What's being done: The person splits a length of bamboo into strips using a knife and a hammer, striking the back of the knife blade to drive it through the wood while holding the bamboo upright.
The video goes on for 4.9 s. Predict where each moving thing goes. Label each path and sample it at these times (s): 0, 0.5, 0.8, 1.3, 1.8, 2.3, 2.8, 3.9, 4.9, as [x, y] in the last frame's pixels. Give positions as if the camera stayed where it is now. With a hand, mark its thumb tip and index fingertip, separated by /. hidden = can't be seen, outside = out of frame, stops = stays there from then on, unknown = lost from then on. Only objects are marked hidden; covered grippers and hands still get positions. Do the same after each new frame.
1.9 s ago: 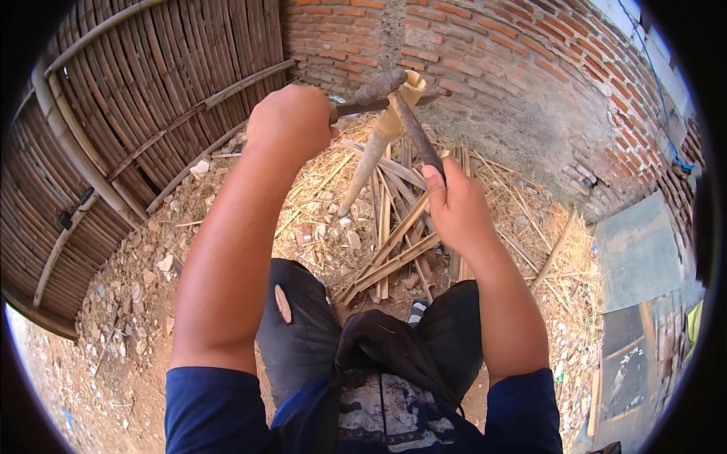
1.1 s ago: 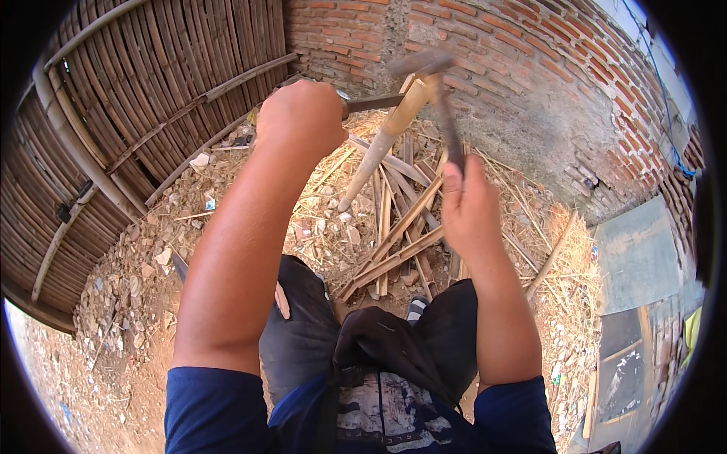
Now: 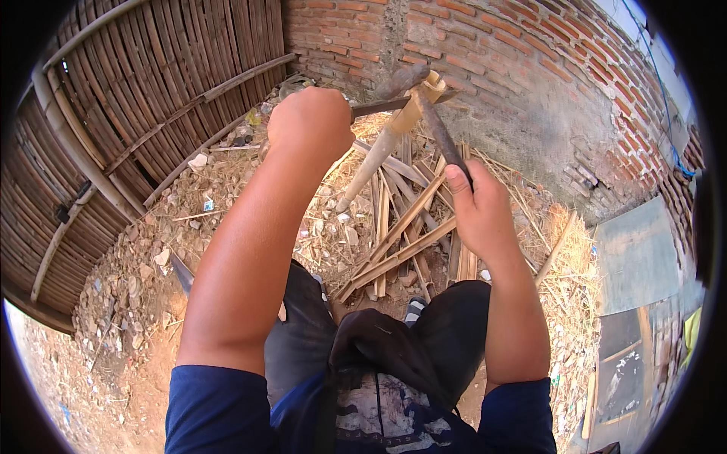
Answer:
ball-peen hammer with wooden handle: [434, 123] [461, 115] [427, 134] [488, 126] [460, 125] [496, 104] [455, 136] [452, 124] [434, 127]
long knife with wooden handle: [375, 107] [369, 107] [377, 109] [378, 110] [396, 112] [391, 112] [380, 103] [384, 105] [384, 107]
length of bamboo pole: [387, 140] [384, 141] [389, 142] [391, 139] [402, 144] [397, 144] [388, 137] stops
left hand: [347, 137]/[332, 126] [332, 133]/[326, 128] [348, 138]/[332, 130] [354, 143]/[320, 125] [343, 131]/[341, 130] [340, 129]/[339, 128] [329, 124]/[328, 123] stops
right hand: [452, 165]/[459, 179] [466, 165]/[470, 174] [439, 173]/[451, 181] [510, 165]/[484, 185] [475, 169]/[477, 183] [502, 151]/[499, 172] [466, 183]/[465, 196] [453, 167]/[460, 174] [453, 161]/[460, 172]

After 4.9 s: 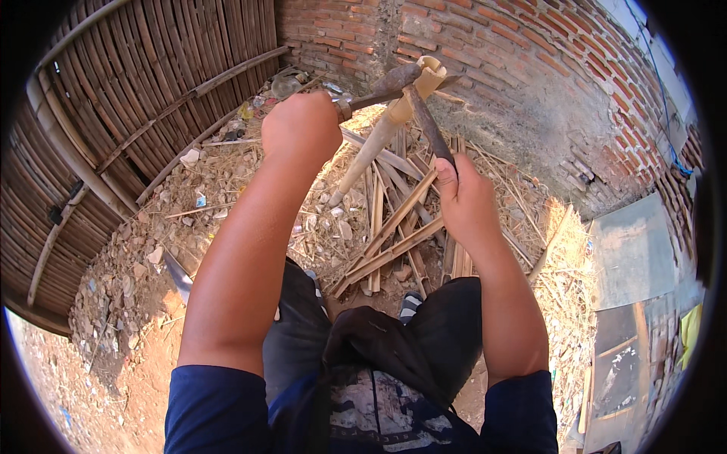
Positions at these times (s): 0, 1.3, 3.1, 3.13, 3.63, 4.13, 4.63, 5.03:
ball-peen hammer with wooden handle: [425, 120] [454, 117] [475, 84] [482, 78] [497, 58] [521, 50] [517, 57] [530, 36]
long knife with wooden handle: [373, 100] [374, 103] [357, 96] [356, 95] [351, 97] stops
length of bamboo pole: [383, 132] [382, 135] [374, 122] [373, 122] [369, 123] stops
left hand: [317, 123]/[316, 117] [321, 126]/[319, 121] [307, 130]/[296, 120] [306, 130]/[295, 120] [307, 132]/[290, 123] [306, 132]/[288, 123] stops
right hand: [445, 155]/[452, 167] [458, 157]/[466, 168] [494, 114]/[505, 130] [499, 110]/[509, 126] [508, 96]/[517, 110] [516, 94]/[517, 111] [504, 100]/[506, 120] [523, 75]/[524, 100]

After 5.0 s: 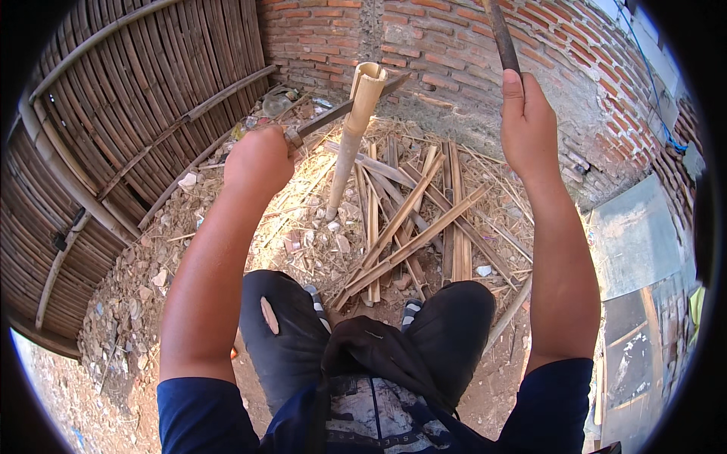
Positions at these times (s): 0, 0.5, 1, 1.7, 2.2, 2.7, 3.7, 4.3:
ball-peen hammer with wooden handle: [501, 34] [481, 58] [450, 93] [465, 66] [470, 57] [472, 72] [476, 48] [470, 72]
left hand: [291, 155]/[276, 149] [296, 156]/[282, 149] [293, 157]/[279, 153] [286, 159]/[273, 153] [282, 158]/[268, 152] [276, 155]/[261, 150] [274, 163]/[261, 156] [273, 162]/[261, 157]
right hand: [497, 76]/[503, 101] [466, 109]/[477, 128] [460, 130]/[472, 148] [477, 103]/[490, 120] [475, 90]/[481, 111] [477, 107]/[480, 128] [475, 86]/[479, 106] [460, 114]/[472, 135]

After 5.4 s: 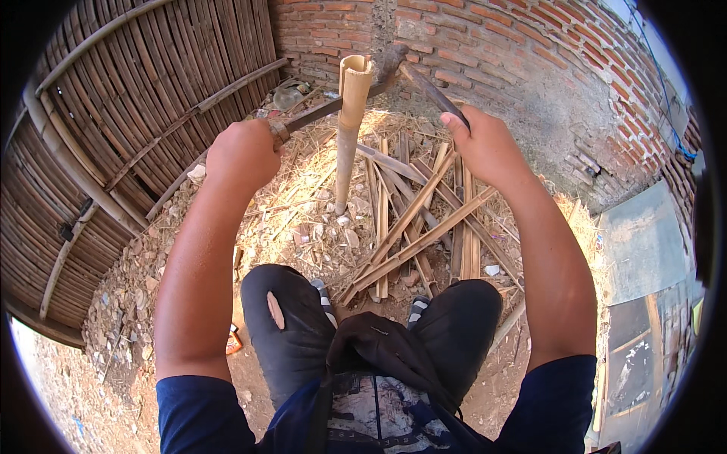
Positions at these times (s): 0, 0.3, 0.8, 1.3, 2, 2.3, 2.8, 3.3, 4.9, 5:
ball-peen hammer with wooden handle: [426, 89] [456, 122] [462, 193] [475, 197] [506, 203] [600, 184] [541, 156] [547, 137] [466, 158] [469, 154]
long knife with wooden handle: [318, 112] [313, 117] [308, 221] [349, 271] [360, 146] [381, 134] [365, 125] [368, 126] [362, 130] [361, 131]
length of bamboo pole: [349, 132] [344, 134] [338, 201] [376, 253] [388, 159] [401, 154] [388, 144] [389, 147] [383, 151] [382, 152]
left hand: [279, 153]/[259, 147] [274, 156]/[251, 150] [282, 257]/[255, 258] [300, 300]/[288, 296] [320, 168]/[284, 159] [338, 155]/[308, 139] [319, 148]/[293, 136] [311, 146]/[300, 132] [301, 143]/[295, 136] [300, 141]/[294, 135]
right hand: [446, 115]/[465, 136] [464, 153]/[458, 179] [459, 213]/[453, 232] [465, 217]/[458, 233] [495, 231]/[484, 235] [582, 212]/[555, 213] [534, 193]/[511, 206] [538, 173]/[517, 190] [488, 184]/[488, 197] [475, 184]/[481, 200]

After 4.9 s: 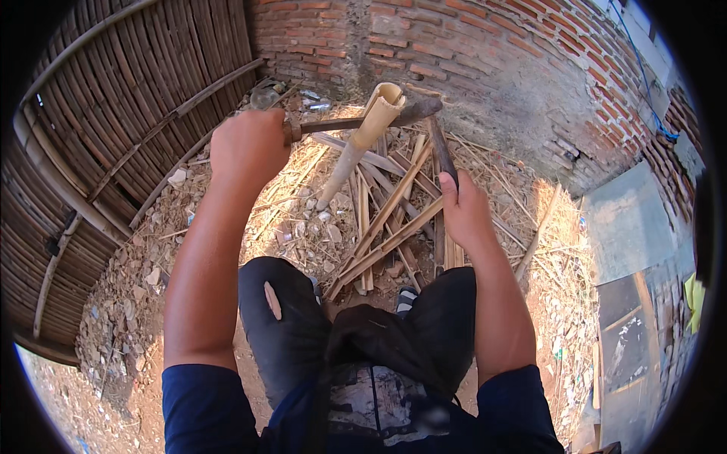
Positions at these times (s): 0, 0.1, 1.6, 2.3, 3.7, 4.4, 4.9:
ball-peen hammer with wooden handle: [440, 145] [443, 141] [415, 142] [498, 116] [451, 139] [495, 110] [506, 101]
long knife with wooden handle: [336, 124] [335, 124] [327, 132] [317, 124] [312, 121] stops
length of bamboo pole: [358, 143] [357, 144] [355, 147] [347, 141] [340, 138] stops
left hand: [278, 139]/[271, 133] [276, 138]/[270, 132] [269, 146]/[264, 137] [259, 147]/[255, 137] [255, 146]/[250, 134] stops
right hand: [463, 168]/[464, 182] [450, 170]/[457, 185] [423, 170]/[432, 187] [484, 153]/[469, 167] [450, 169]/[446, 187] [470, 147]/[458, 163] [490, 133]/[472, 149]

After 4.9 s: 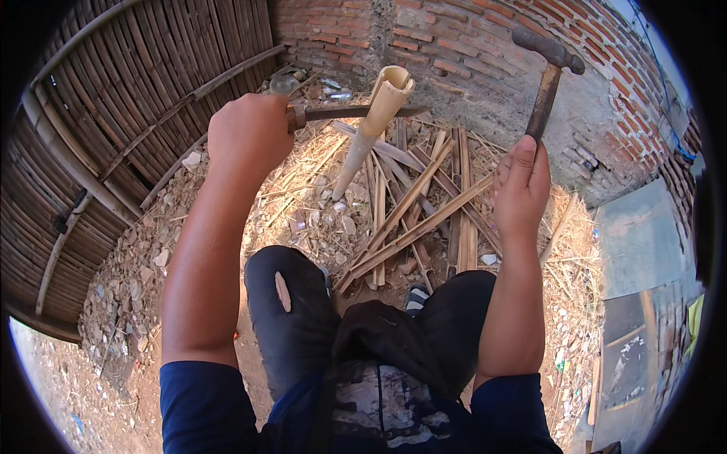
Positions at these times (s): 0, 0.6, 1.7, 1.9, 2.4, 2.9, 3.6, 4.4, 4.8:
ball-peen hammer with wooden handle: [542, 107] [447, 133] [421, 159] [484, 132] [490, 99] [502, 88] [417, 124] [490, 102] [486, 91]
long knife with wooden handle: [338, 111] [346, 110] [331, 104] [322, 108] [315, 110] [315, 109] [311, 106] [302, 108] [296, 109]
length of bamboo pole: [368, 131] [376, 130] [361, 124] [357, 124] [352, 126] [352, 126] [347, 123] [342, 122] [335, 123]
left hand: [280, 129]/[271, 122] [282, 124]/[276, 116] [274, 120]/[264, 110] [264, 128]/[254, 116] [256, 130]/[250, 119] [261, 129]/[252, 120] [260, 127]/[245, 115] [248, 129]/[236, 120] [246, 133]/[229, 124]
right hand: [524, 137]/[503, 152] [453, 160]/[459, 171] [432, 180]/[444, 192] [477, 168]/[470, 183] [473, 138]/[469, 154] [473, 132]/[464, 152] [421, 151]/[433, 169] [455, 139]/[451, 154] [451, 134]/[448, 153]

